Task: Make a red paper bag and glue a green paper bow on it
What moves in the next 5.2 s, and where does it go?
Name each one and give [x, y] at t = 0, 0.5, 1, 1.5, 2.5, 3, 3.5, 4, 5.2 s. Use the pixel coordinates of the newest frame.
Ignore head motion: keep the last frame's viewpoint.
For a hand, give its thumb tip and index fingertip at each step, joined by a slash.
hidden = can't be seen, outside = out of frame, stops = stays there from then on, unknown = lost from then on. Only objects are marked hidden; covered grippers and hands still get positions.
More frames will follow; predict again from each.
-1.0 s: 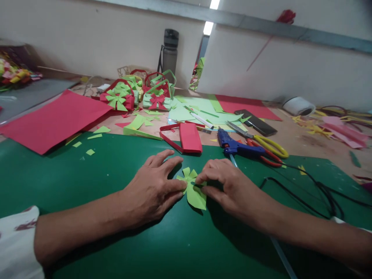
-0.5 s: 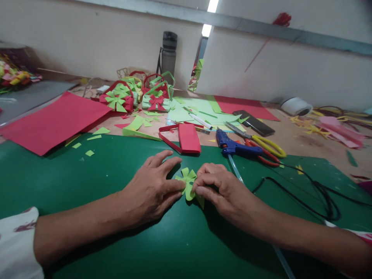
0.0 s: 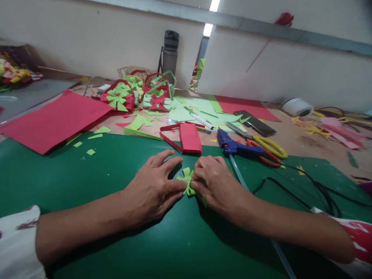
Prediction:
left hand: [182, 191]/[185, 190] [182, 191]/[184, 189] [181, 192]/[186, 189] [181, 190]/[187, 189] [183, 192]/[182, 192] [183, 193]/[185, 192] [182, 191]/[183, 194] [184, 193]/[185, 193] [190, 197]/[184, 198]
right hand: [194, 180]/[198, 188] [195, 178]/[193, 184] [205, 190]/[202, 193] [194, 191]/[197, 201] [195, 184]/[197, 192] [194, 183]/[197, 187] [197, 183]/[199, 189] [201, 191]/[192, 198] [202, 191]/[197, 202]

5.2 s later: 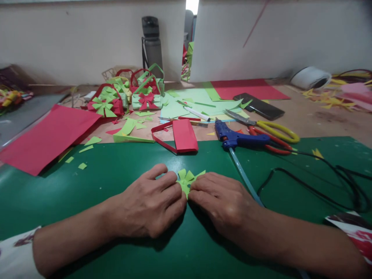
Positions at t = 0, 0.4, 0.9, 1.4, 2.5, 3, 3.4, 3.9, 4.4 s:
blue hot glue gun: [234, 138] [234, 138] [234, 138] [234, 138] [234, 138] [234, 138] [234, 138] [236, 138] [314, 85]
left hand: [184, 205]/[180, 204] [184, 203]/[178, 204] [184, 200]/[177, 204] [183, 201]/[180, 203] [173, 200]/[167, 196] [185, 221]/[180, 199] [186, 217]/[178, 200] [184, 213]/[179, 204] [184, 217]/[175, 203]
right hand: [196, 196]/[194, 207] [196, 194]/[193, 204] [195, 194]/[190, 200] [195, 196]/[188, 196] [209, 195]/[188, 197] [208, 194]/[185, 197] [202, 183]/[183, 187] [256, 146]/[244, 137] [282, 112]/[262, 119]

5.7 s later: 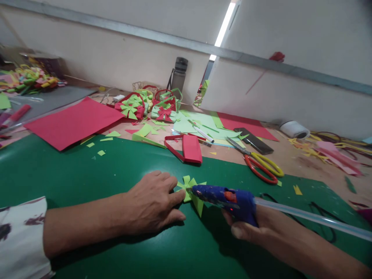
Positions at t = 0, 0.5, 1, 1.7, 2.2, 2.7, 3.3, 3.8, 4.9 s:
blue hot glue gun: [228, 200] [226, 199] [225, 196] [229, 202] [230, 203] [228, 202] [226, 202] [232, 207] [232, 165]
right hand: [226, 222]/[229, 225] [226, 220]/[229, 225] [223, 219]/[229, 224] [228, 225]/[233, 227] [229, 225]/[237, 232] [226, 224]/[234, 228] [225, 223]/[232, 227] [230, 226]/[223, 217] [250, 176]/[233, 159]

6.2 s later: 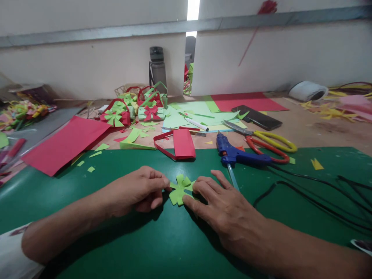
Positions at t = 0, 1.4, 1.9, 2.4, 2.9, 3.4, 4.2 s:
green paper bow: [181, 189] [191, 186] [191, 189] [191, 194] [188, 193] stops
left hand: [175, 183]/[171, 195] [189, 164]/[190, 171] [194, 185]/[193, 196] [192, 190]/[191, 201] [188, 186]/[191, 198] [188, 184]/[192, 195] [191, 186]/[191, 197]
right hand: [203, 207]/[184, 203] [197, 172]/[187, 162] [196, 177]/[189, 175] [195, 179]/[191, 180] [196, 180]/[191, 187] [201, 182]/[190, 185] [204, 189]/[191, 187]

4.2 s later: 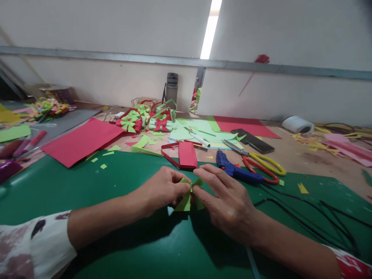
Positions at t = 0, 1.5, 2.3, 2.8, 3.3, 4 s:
green paper bow: [190, 193] [194, 190] [194, 189] [202, 160] [197, 166] [193, 158]
left hand: [195, 189]/[194, 198] [196, 194]/[197, 198] [198, 188]/[193, 190] [206, 168]/[204, 162] [204, 167]/[204, 164] [198, 156]/[196, 156]
right hand: [205, 193]/[194, 191] [198, 177]/[194, 168] [195, 176]/[194, 159] [204, 151]/[207, 140] [200, 153]/[198, 143] [214, 139]/[220, 160]

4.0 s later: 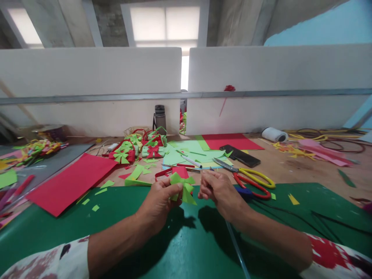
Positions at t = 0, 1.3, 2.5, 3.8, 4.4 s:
green paper bow: [183, 187] [187, 198] [186, 198] [186, 202] [170, 179]
left hand: [187, 184]/[185, 184] [192, 197]/[191, 198] [191, 199]/[190, 199] [192, 195]/[191, 203] [175, 173]/[172, 176]
right hand: [198, 168]/[207, 185] [186, 191]/[185, 177] [188, 189]/[192, 195] [192, 191]/[193, 200] [205, 176]/[208, 187]

